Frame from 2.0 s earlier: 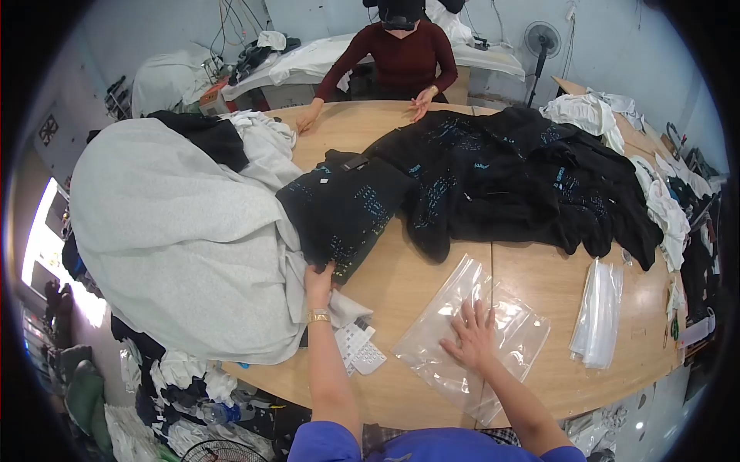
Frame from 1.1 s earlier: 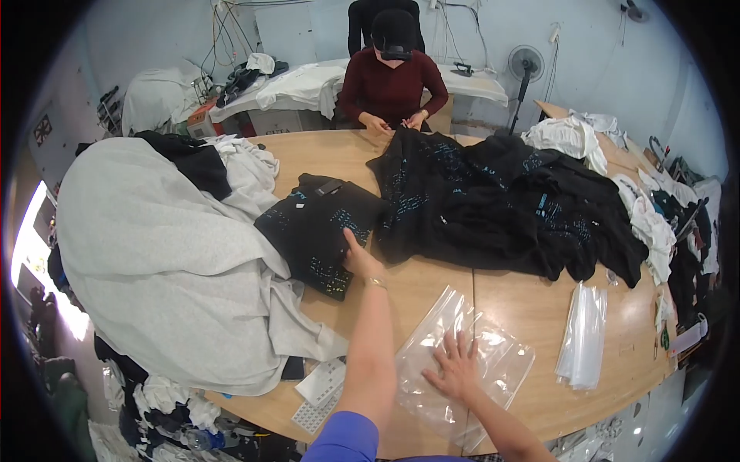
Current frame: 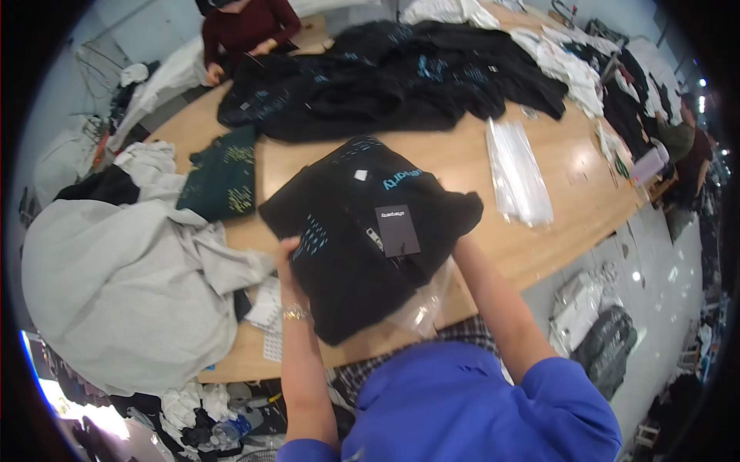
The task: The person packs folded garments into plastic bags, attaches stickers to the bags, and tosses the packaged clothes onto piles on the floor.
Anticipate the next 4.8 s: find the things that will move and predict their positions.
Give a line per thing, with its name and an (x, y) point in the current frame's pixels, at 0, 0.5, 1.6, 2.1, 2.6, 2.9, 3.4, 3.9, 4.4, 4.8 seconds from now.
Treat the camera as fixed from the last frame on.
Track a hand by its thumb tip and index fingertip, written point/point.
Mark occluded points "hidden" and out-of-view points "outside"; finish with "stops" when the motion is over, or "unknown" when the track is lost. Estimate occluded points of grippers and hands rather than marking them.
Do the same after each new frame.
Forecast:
folded black hoodie with blue print: (368, 234) (393, 249) (386, 251) (394, 248) (396, 244) (388, 242) (421, 233) (502, 240) (488, 254) (443, 252)
clear plastic bag: (422, 303) (422, 303) (422, 303) (422, 303) (422, 303) (422, 303) (422, 303) (360, 238) (344, 221) (344, 235)
left hand: (293, 236)/(316, 228) (400, 290)/(385, 274) (356, 280)/(340, 273) (360, 265)/(355, 253) (370, 266)/(359, 258) (389, 267)/(351, 241) (438, 274)/(421, 226) (426, 282)/(406, 249) (401, 266)/(400, 261) (402, 286)/(397, 283)
right hand: (425, 188)/(405, 197) (434, 277)/(436, 254) (427, 269)/(429, 246) (445, 238)/(431, 226) (432, 242)/(430, 215) (385, 249)/(428, 212) (423, 250)/(421, 237) (522, 256)/(499, 241) (502, 266)/(468, 267) (467, 260)/(430, 263)

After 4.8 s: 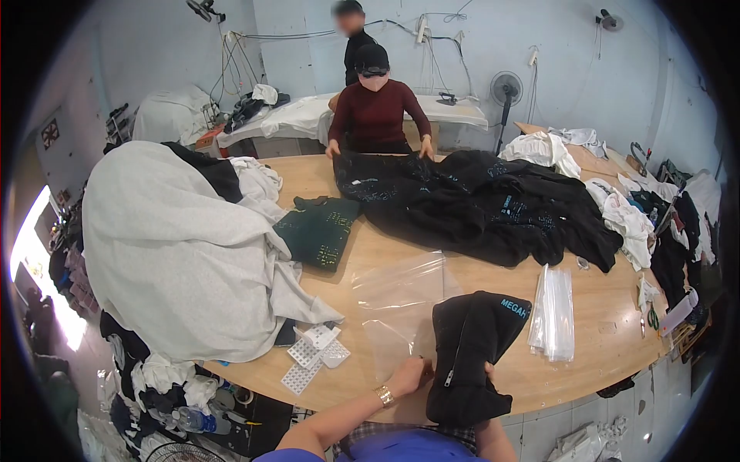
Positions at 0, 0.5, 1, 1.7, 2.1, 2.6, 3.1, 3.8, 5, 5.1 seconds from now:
folded black hoodie with blue print: (474, 352) (480, 351) (479, 347) (475, 347) (494, 352) (484, 370) (468, 360) (462, 346) (456, 316) (456, 312)
clear plastic bag: (402, 318) (402, 318) (402, 323) (418, 303) (423, 299) (421, 294) (412, 295) (442, 293) (461, 290) (453, 295)
left hand: (429, 374)/(427, 370) (429, 374)/(433, 370) (428, 378)/(436, 369) (401, 336)/(408, 327) (426, 345)/(438, 330) (431, 340)/(450, 317) (432, 318)/(435, 295) (480, 379)/(494, 365) (486, 341)/(493, 330) (486, 368)/(495, 357)
right hand: (489, 363)/(461, 358) (492, 363)/(469, 355) (489, 360)/(469, 351) (480, 363)/(466, 355) (505, 369)/(488, 359) (496, 382)/(478, 373) (456, 368)/(481, 331) (463, 355)/(487, 325) (459, 321)/(465, 294) (460, 323)/(474, 290)

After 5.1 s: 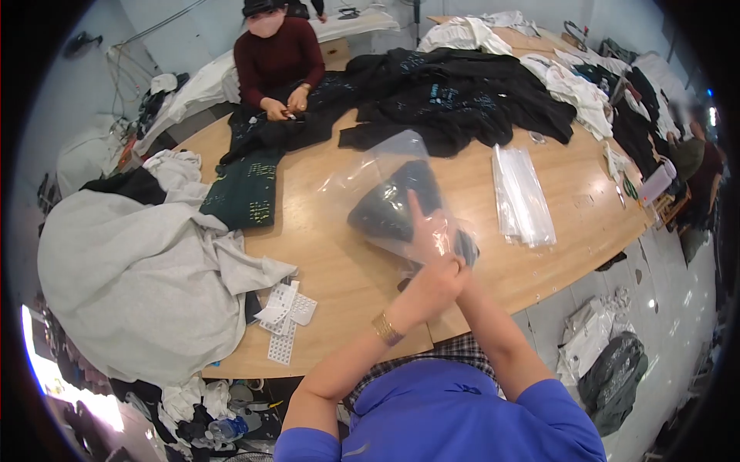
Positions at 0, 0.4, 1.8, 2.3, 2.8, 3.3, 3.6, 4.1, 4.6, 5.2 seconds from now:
folded black hoodie with blue print: (407, 222) (404, 233) (398, 249) (405, 249) (400, 245) (395, 247) (383, 231) (382, 231) (387, 220) (394, 227)
clear plastic bag: (393, 206) (399, 194) (405, 257) (409, 264) (407, 259) (405, 260) (389, 241) (384, 233) (383, 222) (388, 233)
left hand: (457, 280)/(463, 265) (412, 249)/(412, 227) (365, 232)/(341, 214) (388, 211)/(369, 197) (377, 209)/(357, 195) (405, 312)/(368, 274) (371, 316)/(381, 292) (389, 261)/(390, 245) (394, 253)/(380, 230) (400, 316)/(412, 295)
right hand: (416, 232)/(418, 193) (417, 233)/(422, 215) (427, 215)/(432, 204) (399, 220)/(408, 197) (416, 260)/(433, 232) (416, 307)/(411, 280) (390, 258)/(387, 235) (422, 272)/(420, 249) (403, 263)/(410, 243) (431, 281)/(433, 258)

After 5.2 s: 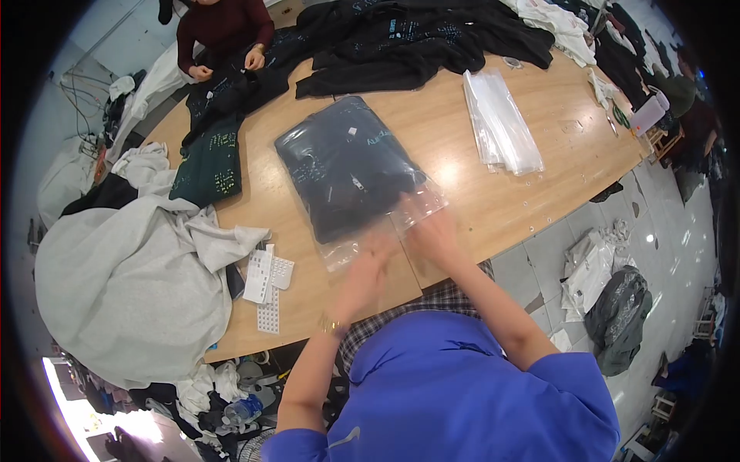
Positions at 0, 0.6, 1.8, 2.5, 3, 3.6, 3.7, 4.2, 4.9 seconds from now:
clipped bunch of white sticker sheets: (265, 281) (265, 281) (265, 281) (265, 281) (262, 279) (270, 266) (273, 266) (275, 263) (271, 267)
left hand: (379, 265)/(389, 240) (354, 290)/(339, 302) (461, 153)/(458, 144) (226, 309)/(228, 310) (244, 294)/(249, 302) (269, 284)/(244, 269) (270, 284)/(246, 268) (287, 296)/(231, 293) (272, 282)/(260, 276)
right hand: (409, 222)/(407, 196) (458, 185)/(454, 194) (389, 258)/(388, 274) (313, 273)/(312, 263) (273, 279)/(258, 272) (273, 254)/(274, 238) (273, 252)/(274, 236) (266, 242)/(270, 219) (248, 262)/(238, 218)

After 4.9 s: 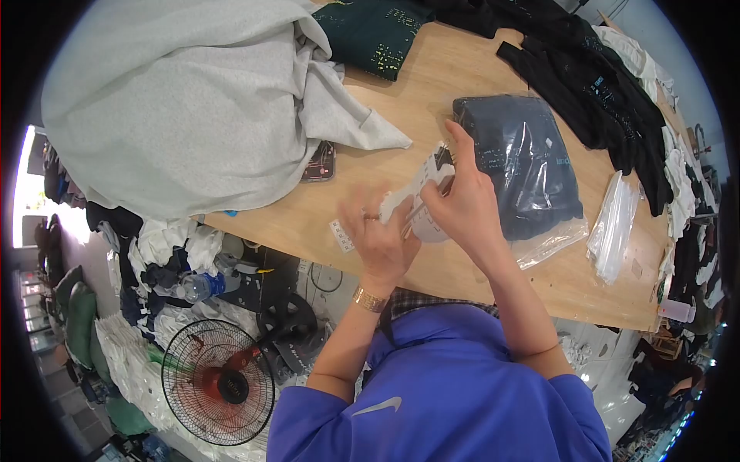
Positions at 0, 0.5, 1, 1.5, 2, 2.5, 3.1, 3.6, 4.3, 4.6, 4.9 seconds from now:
folded black hoodie with blue print: (523, 164) (523, 164) (523, 164) (523, 164) (523, 164) (523, 164) (523, 164) (509, 166) (530, 241) stops
clear plastic bag: (525, 176) (525, 176) (525, 176) (525, 176) (525, 176) (525, 176) (525, 176) (511, 181) (526, 248) stops
clipped bunch of white sticker sheets: (419, 196) (367, 217) (368, 205) (370, 206) (374, 206) (377, 210) (377, 208) (376, 209) (372, 215) stops
left hand: (413, 215)/(405, 199) (363, 222)/(360, 248) (351, 216)/(352, 241) (390, 221)/(397, 223) (392, 225)/(396, 226) (384, 239)/(369, 261) (403, 246)/(385, 249) (406, 250)/(386, 252) (450, 253)/(431, 248) (369, 174)/(357, 176) (295, 138)/(288, 136)
right hand: (431, 184)/(454, 129) (401, 248)/(392, 223) (401, 233)/(396, 223) (410, 229)/(409, 222) (419, 222)/(419, 216) (515, 218)/(518, 216) (508, 219)/(514, 208) (553, 166)/(567, 167) (568, 266)/(555, 264) stops

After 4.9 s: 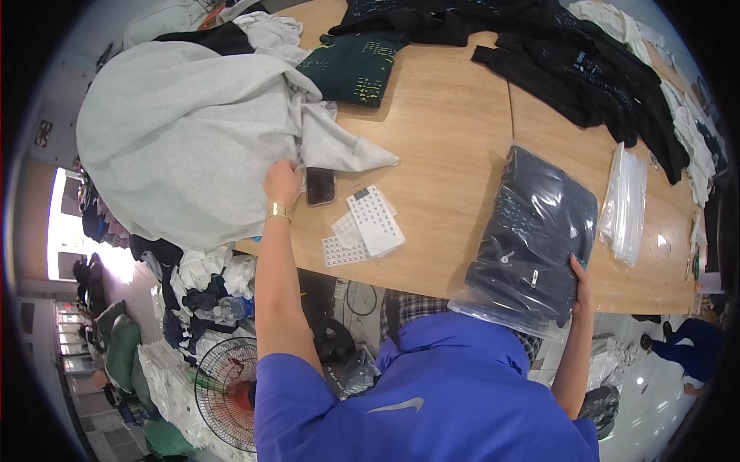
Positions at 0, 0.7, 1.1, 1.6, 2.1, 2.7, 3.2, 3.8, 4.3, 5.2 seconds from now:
folded black hoodie with blue print: (535, 237) (528, 225) (527, 229) (549, 236) (547, 239) (542, 238) (536, 237) (615, 328) (620, 402) (639, 342)
clear plastic bag: (532, 245) (523, 236) (522, 237) (542, 248) (537, 250) (536, 250) (529, 248) (606, 330) (619, 395) (639, 342)
left hand: (299, 170)/(294, 169) (305, 151)/(296, 148) (418, 193)/(412, 187) (480, 250)/(473, 242) (481, 240)/(474, 237) (500, 256)/(493, 221) (501, 208)/(493, 207) (538, 273)/(545, 242) (543, 284)/(551, 248) (537, 259)/(542, 238)
right hand: (572, 256)/(561, 257) (564, 248)/(554, 248) (569, 244)/(563, 238) (578, 270)/(568, 264) (580, 267)/(574, 258) (578, 267)/(572, 264) (581, 276)/(582, 257) (629, 381)/(628, 371) (619, 425)/(617, 424) (503, 351)/(501, 352)

